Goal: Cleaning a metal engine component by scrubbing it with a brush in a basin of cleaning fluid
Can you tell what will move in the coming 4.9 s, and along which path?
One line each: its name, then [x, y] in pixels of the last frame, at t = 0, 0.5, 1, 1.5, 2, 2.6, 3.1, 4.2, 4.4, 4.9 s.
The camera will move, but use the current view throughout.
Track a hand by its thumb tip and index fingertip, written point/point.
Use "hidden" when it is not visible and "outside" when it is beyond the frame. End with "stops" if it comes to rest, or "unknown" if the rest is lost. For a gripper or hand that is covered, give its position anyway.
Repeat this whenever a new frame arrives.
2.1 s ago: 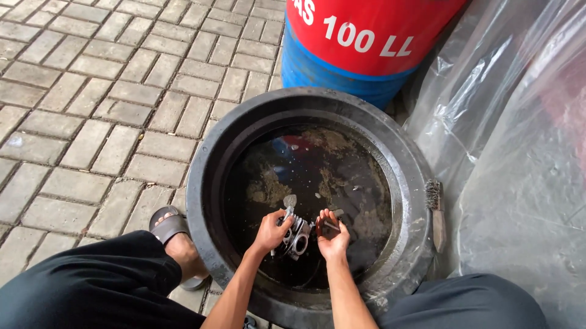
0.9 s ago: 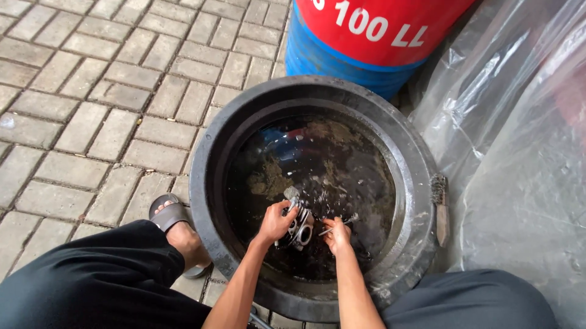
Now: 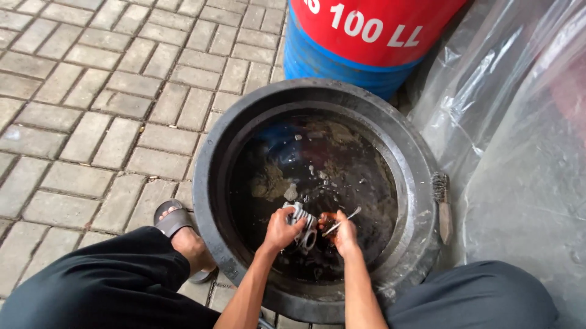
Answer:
silver metal engine cylinder head: [299, 228] [300, 227] [300, 227] [307, 199] [316, 190] [335, 189] [336, 197] [289, 229] stops
small thin metal brush: [342, 222] [333, 217] [331, 225] [342, 211] [355, 193] [394, 182] [398, 178] [315, 228] stops
left hand: [308, 222]/[299, 216] [308, 222]/[300, 216] [308, 225]/[301, 216] [324, 221]/[319, 220] [337, 222]/[332, 223] [349, 229]/[356, 225] [349, 235]/[353, 237] [289, 214]/[284, 222] [286, 215]/[281, 222] [286, 209]/[285, 214]
right hand: [341, 211]/[325, 214] [324, 219]/[322, 229] [323, 222]/[317, 232] [336, 204]/[327, 211] [344, 185]/[336, 190] [384, 171]/[366, 178] [384, 166]/[363, 168] [309, 212]/[308, 226] [309, 214]/[309, 227] [311, 215]/[303, 231]

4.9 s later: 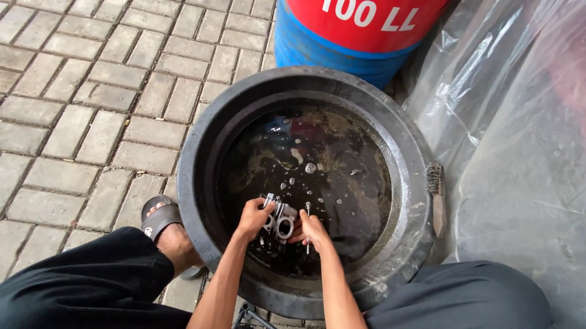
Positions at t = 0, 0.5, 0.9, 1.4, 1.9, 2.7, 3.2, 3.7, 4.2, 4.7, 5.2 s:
small thin metal brush: [308, 227] [316, 225] [316, 216] [329, 226] [327, 235] [331, 209] [340, 208] [334, 211] [317, 225] [317, 223] [316, 234]
left hand: [276, 204]/[274, 209] [284, 211]/[280, 216] [286, 209]/[283, 214] [284, 204]/[280, 212] [278, 198]/[275, 203] [274, 206]/[273, 213] stops
right hand: [303, 209]/[294, 226] [307, 209]/[302, 228] [306, 206]/[304, 224] [325, 227]/[323, 226] [326, 234]/[320, 235] [334, 202]/[333, 216] [338, 199]/[338, 213] [329, 201]/[329, 215] [314, 228]/[313, 230] [321, 235]/[314, 235] [319, 236]/[315, 238]

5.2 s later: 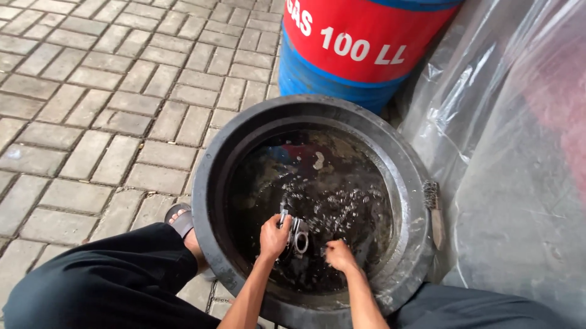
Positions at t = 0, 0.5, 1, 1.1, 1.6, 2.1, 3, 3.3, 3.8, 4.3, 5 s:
small thin metal brush: [326, 248] [344, 215] [337, 216] [327, 212] [308, 240] [305, 239] [312, 228] [309, 228] [310, 233] stops
left hand: [289, 216]/[286, 222] [290, 219]/[285, 221] [289, 217]/[285, 224] [290, 218]/[286, 225] [291, 219]/[290, 226] [294, 218]/[293, 227] [304, 225]/[299, 234] [302, 225]/[295, 234] [306, 228]/[298, 236] stops
right hand: [329, 250]/[324, 252] [346, 213]/[344, 222] [338, 210]/[330, 217] [330, 213]/[323, 218] [312, 242]/[312, 250] [306, 243]/[314, 254] [319, 230]/[324, 233] [314, 237]/[319, 242] [314, 243]/[323, 250] [315, 243]/[323, 254] [316, 237]/[323, 243]

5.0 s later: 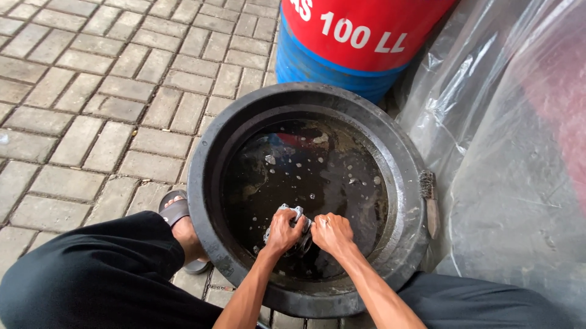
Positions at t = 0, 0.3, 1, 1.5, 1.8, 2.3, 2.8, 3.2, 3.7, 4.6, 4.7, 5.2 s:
right hand: [316, 226]/[322, 232] [316, 223]/[322, 230] [309, 236]/[315, 242] [313, 230]/[320, 235] [318, 224]/[324, 230] [312, 233]/[322, 236] [320, 224]/[327, 228] [313, 232]/[321, 236] [318, 228]/[323, 232] [313, 238]/[319, 241] [314, 234]/[321, 238] [315, 232]/[322, 238]

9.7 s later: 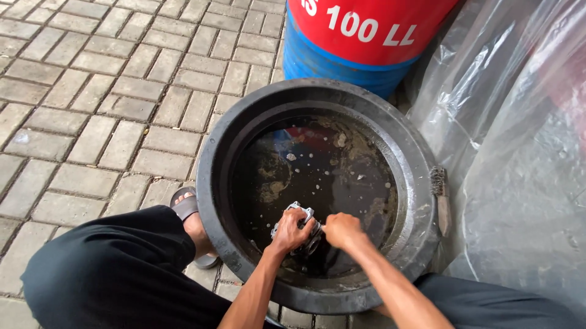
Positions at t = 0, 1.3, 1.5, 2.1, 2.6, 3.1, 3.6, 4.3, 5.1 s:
small thin metal brush: [322, 228] [348, 229] [345, 229] [345, 233] [336, 239] [327, 244] [327, 243] [329, 229] [330, 226]
left hand: [314, 222]/[305, 226] [310, 214]/[300, 218] [309, 215]/[300, 218] [311, 217]/[301, 222] [312, 231]/[301, 229] [308, 242]/[300, 241] [306, 244]/[298, 243] [291, 200]/[289, 212] [293, 209]/[290, 207]
right hand: [326, 228]/[335, 230] [342, 225]/[340, 226] [339, 220]/[336, 220] [337, 224]/[328, 227] [325, 228]/[322, 227] [318, 229]/[317, 231] [317, 231]/[316, 234] [318, 210]/[314, 218] [321, 209]/[315, 215]

